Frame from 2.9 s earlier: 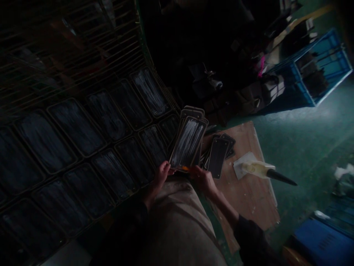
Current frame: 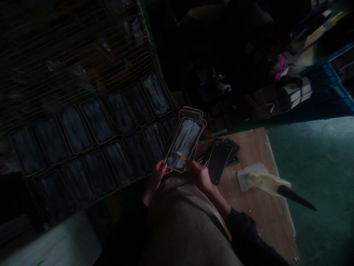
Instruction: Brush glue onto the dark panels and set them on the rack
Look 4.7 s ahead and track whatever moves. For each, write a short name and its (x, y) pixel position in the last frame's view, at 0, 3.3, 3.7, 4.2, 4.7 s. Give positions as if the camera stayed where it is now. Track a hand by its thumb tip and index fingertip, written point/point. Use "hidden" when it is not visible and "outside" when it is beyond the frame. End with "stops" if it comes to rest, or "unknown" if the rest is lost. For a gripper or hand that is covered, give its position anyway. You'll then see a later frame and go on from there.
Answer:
orange-handled glue brush: (183, 159) (179, 164) (198, 134) (196, 137) (189, 155)
dark rectangular panel: (184, 144) (47, 198) stops
dark rectangular panel: hidden (167, 160) (179, 154) (180, 152) (177, 151)
left hand: (168, 163)/(167, 163) (123, 183)/(126, 182) (173, 168)/(168, 167) (176, 164)/(171, 166) (173, 164)/(170, 165)
right hand: (187, 168)/(184, 165) (186, 177)/(184, 167) (201, 143)/(197, 139) (201, 147)/(196, 143) (192, 163)/(190, 161)

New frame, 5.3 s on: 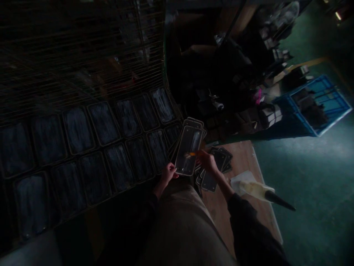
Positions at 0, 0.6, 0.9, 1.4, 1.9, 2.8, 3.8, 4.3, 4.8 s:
orange-handled glue brush: (192, 154) (186, 157) (182, 172) (194, 134) (186, 166) (195, 171) (204, 143) (191, 172) (196, 138)
dark rectangular panel: (188, 151) (187, 149) (187, 148) (186, 150) (188, 149) (191, 148) stops
right hand: (199, 156)/(195, 155) (189, 165)/(186, 163) (188, 174)/(185, 174) (198, 139)/(194, 139) (192, 168)/(188, 167) (202, 171)/(198, 172) (211, 147)/(208, 145) (197, 173)/(194, 173) (204, 145)/(200, 142)

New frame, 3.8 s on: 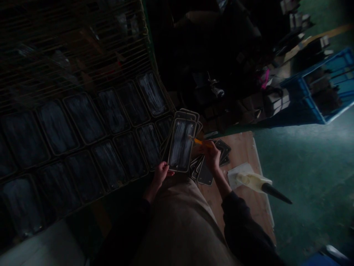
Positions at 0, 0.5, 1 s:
orange-handled glue brush: (197, 141) (183, 172) (188, 135)
right hand: (205, 146)/(202, 143) (189, 174)/(186, 174) (196, 144)/(193, 140)

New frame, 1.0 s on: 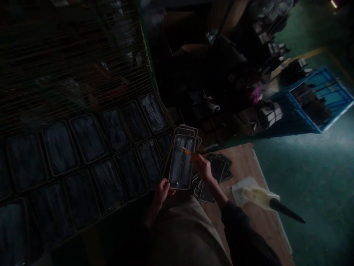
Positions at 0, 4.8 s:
orange-handled glue brush: (188, 151) (123, 204)
right hand: (196, 160)/(192, 156) (118, 225)/(138, 202)

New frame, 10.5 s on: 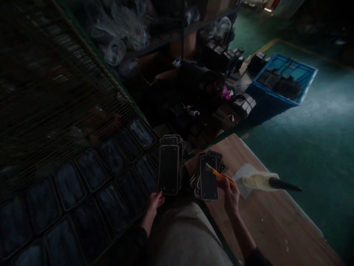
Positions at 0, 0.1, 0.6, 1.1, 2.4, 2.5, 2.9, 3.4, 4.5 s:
orange-handled glue brush: (217, 174) (197, 168) (171, 151) (169, 181) (160, 165) (160, 154) (158, 163) (159, 181) (162, 152)
left hand: (163, 190)/(159, 193) (162, 190)/(159, 194) (159, 190)/(157, 193) (158, 190)/(158, 194) (156, 190)/(156, 194) (156, 190)/(156, 194) (155, 190)/(156, 193) (155, 191)/(156, 193) (158, 189)/(157, 192)
right hand: (225, 180)/(223, 176) (203, 174)/(202, 169) (175, 157)/(172, 153) (172, 190)/(170, 187) (165, 167)/(163, 165) (164, 158)/(163, 155) (161, 169)/(159, 166) (163, 186)/(162, 185) (168, 158)/(164, 156)

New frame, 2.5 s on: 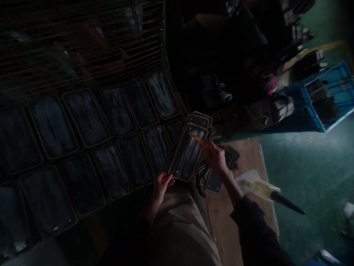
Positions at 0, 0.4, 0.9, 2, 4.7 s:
orange-handled glue brush: (198, 139) (189, 148) (185, 169) (199, 137) (203, 152)
dark rectangular panel: (188, 152) (188, 152) (188, 151) (187, 152) (82, 186)
right hand: (205, 146)/(201, 141) (193, 157)/(189, 152) (192, 179)/(188, 175) (207, 147)/(201, 142) (207, 162)/(206, 154)

